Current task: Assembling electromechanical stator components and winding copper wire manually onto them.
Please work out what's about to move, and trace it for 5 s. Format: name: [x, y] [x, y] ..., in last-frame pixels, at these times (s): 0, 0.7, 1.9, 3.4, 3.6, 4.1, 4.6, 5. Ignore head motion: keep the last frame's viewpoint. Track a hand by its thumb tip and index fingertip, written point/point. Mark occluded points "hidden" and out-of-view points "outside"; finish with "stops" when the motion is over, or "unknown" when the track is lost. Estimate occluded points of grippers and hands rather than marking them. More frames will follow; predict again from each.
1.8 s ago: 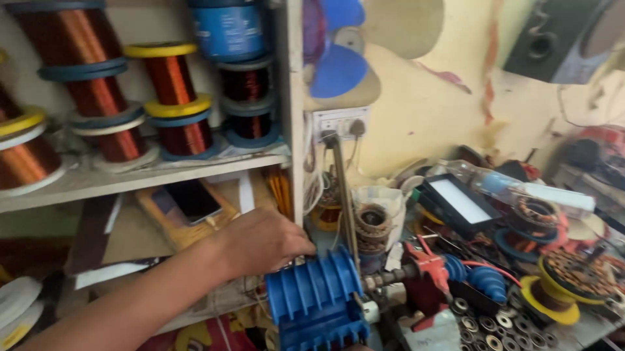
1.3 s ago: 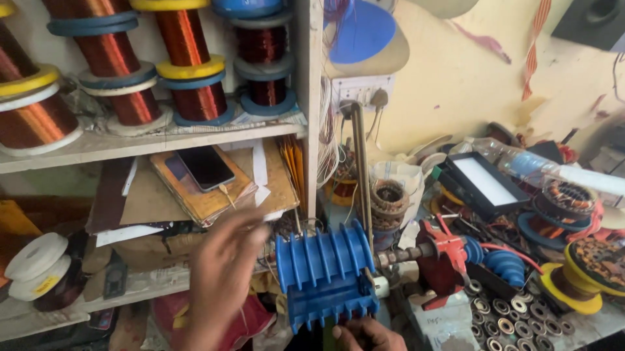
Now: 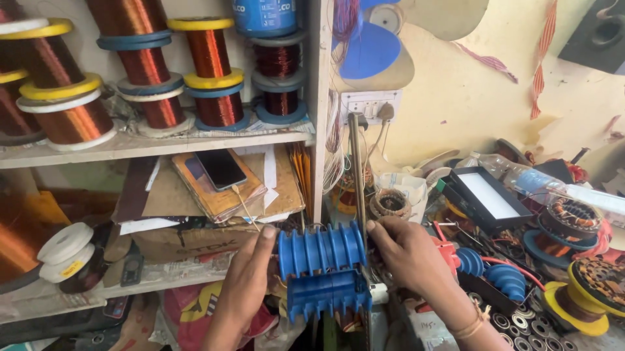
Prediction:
blue ribbed coil former half: [320, 250] [332, 289] [335, 312] [326, 315] [327, 318] [329, 320] [331, 316] [332, 315]
blue ribbed coil former half: [328, 294] [320, 243] stops
long slotted metal bar: [363, 249] [379, 284] [362, 263] stops
left hand: [266, 228]/[282, 229] [300, 302]/[283, 268] [330, 318]/[298, 288] [282, 301]/[302, 292] [283, 308]/[304, 308] [284, 307]/[303, 314] [322, 310]/[308, 314] [322, 309]/[304, 319]
right hand: [371, 225]/[377, 241] [390, 283]/[383, 284] [359, 294]/[349, 294] [363, 303]/[352, 284] [358, 297]/[355, 285] [360, 309]/[356, 292] [362, 309]/[356, 287] [381, 301]/[376, 298]

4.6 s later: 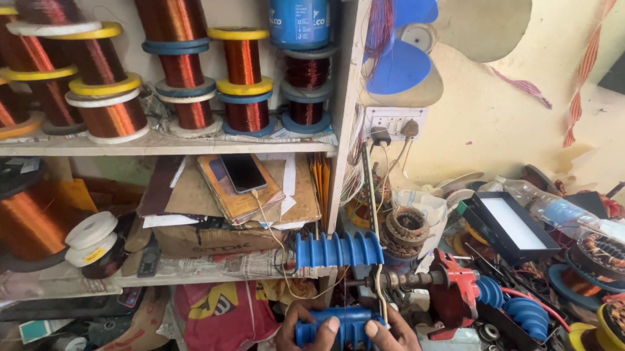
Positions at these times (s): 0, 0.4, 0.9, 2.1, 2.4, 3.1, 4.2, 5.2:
left hand: [331, 321]/[317, 324] [332, 320]/[313, 328] [333, 320]/[321, 320] [314, 320]/[310, 329] [311, 326]/[317, 309] [302, 313]/[317, 303] [322, 325]/[310, 326] [312, 315]/[317, 319]
right hand: [372, 324]/[368, 301] [393, 319]/[387, 315] [375, 314]/[369, 299] [373, 323]/[368, 301] [370, 324]/[367, 303] [399, 316]/[386, 314] [393, 316]/[389, 326] [394, 315]/[382, 313]

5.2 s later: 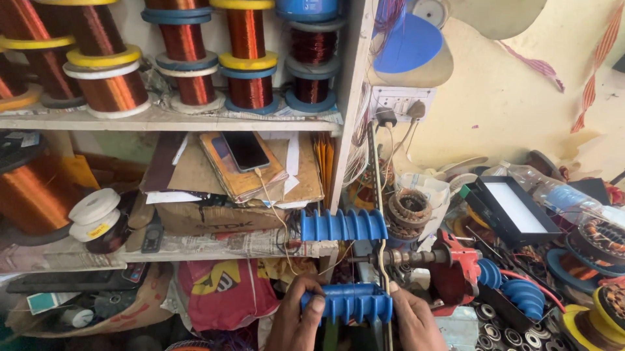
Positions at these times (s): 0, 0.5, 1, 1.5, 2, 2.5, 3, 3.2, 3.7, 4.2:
blue ribbed coil former half: [348, 304] [347, 305] [349, 310] [343, 311] [348, 301] [353, 298] [363, 299] [360, 298] [345, 295] [344, 293]
left hand: [315, 294]/[319, 297] [315, 295]/[319, 298] [319, 308]/[321, 303] [322, 310]/[313, 283] [338, 304]/[326, 282] [358, 291]/[347, 282] [355, 274]/[346, 275] [354, 287]/[344, 281] [340, 317]/[330, 282] [345, 318]/[330, 277]
right hand: [395, 296]/[383, 294] [357, 330]/[353, 314] [361, 334]/[365, 318] [387, 328]/[403, 291] [381, 288]/[366, 284] [383, 287]/[369, 280] [383, 282]/[371, 280] [382, 284]/[368, 281] [378, 280]/[367, 279] [378, 279]/[365, 281]

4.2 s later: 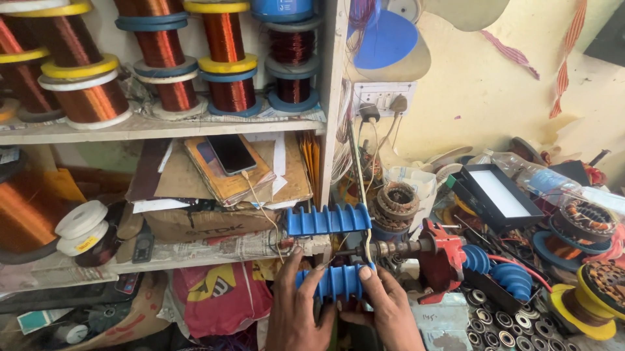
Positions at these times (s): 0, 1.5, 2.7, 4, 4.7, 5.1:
blue ribbed coil former half: [334, 282] [333, 287] [337, 293] [344, 301] [345, 311] [348, 308]
left hand: [337, 305]/[319, 267] [326, 196]/[332, 200] [335, 200]/[322, 212] [310, 298]/[315, 291] [333, 312]/[308, 291] [331, 320]/[310, 288]
right hand: [366, 266]/[355, 269] [372, 274]/[365, 266] [376, 279]/[367, 269] [378, 296]/[372, 276] [378, 302]/[368, 289] [380, 302]/[369, 284]

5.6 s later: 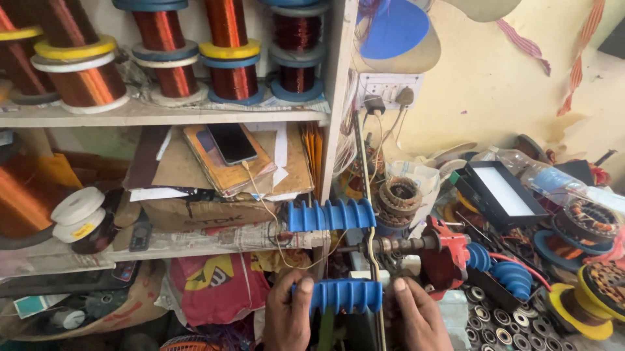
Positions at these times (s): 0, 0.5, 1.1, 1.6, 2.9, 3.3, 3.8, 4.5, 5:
left hand: [306, 276]/[310, 291] [307, 276]/[306, 295] [310, 284]/[309, 296] [316, 283]/[305, 301] [317, 281]/[304, 305] [317, 281]/[306, 303] [312, 286]/[313, 298] [301, 284]/[306, 287] [311, 281]/[301, 303]
right hand: [402, 290]/[393, 298] [390, 291]/[390, 290] [384, 280]/[373, 276] [389, 284]/[377, 275] [385, 281]/[377, 283] [390, 283]/[384, 279] [400, 280]/[394, 298] [460, 325]/[465, 325] [469, 310]/[482, 311]

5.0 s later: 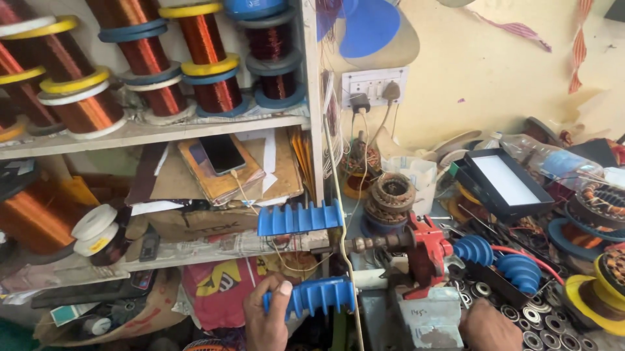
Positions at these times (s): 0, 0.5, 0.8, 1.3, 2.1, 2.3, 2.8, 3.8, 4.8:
silver open-ended wrench: hidden [409, 308] [363, 297] [358, 293] [406, 317] [401, 318] [359, 299] [386, 286] [378, 285]
right hand: [471, 309]/[486, 310] [429, 321]/[416, 321] [373, 289]/[370, 308] [361, 281]/[353, 290] [406, 319]/[402, 312] [405, 314]/[395, 310] [368, 283]/[359, 289] [365, 290]/[362, 285] [362, 287]/[355, 286]

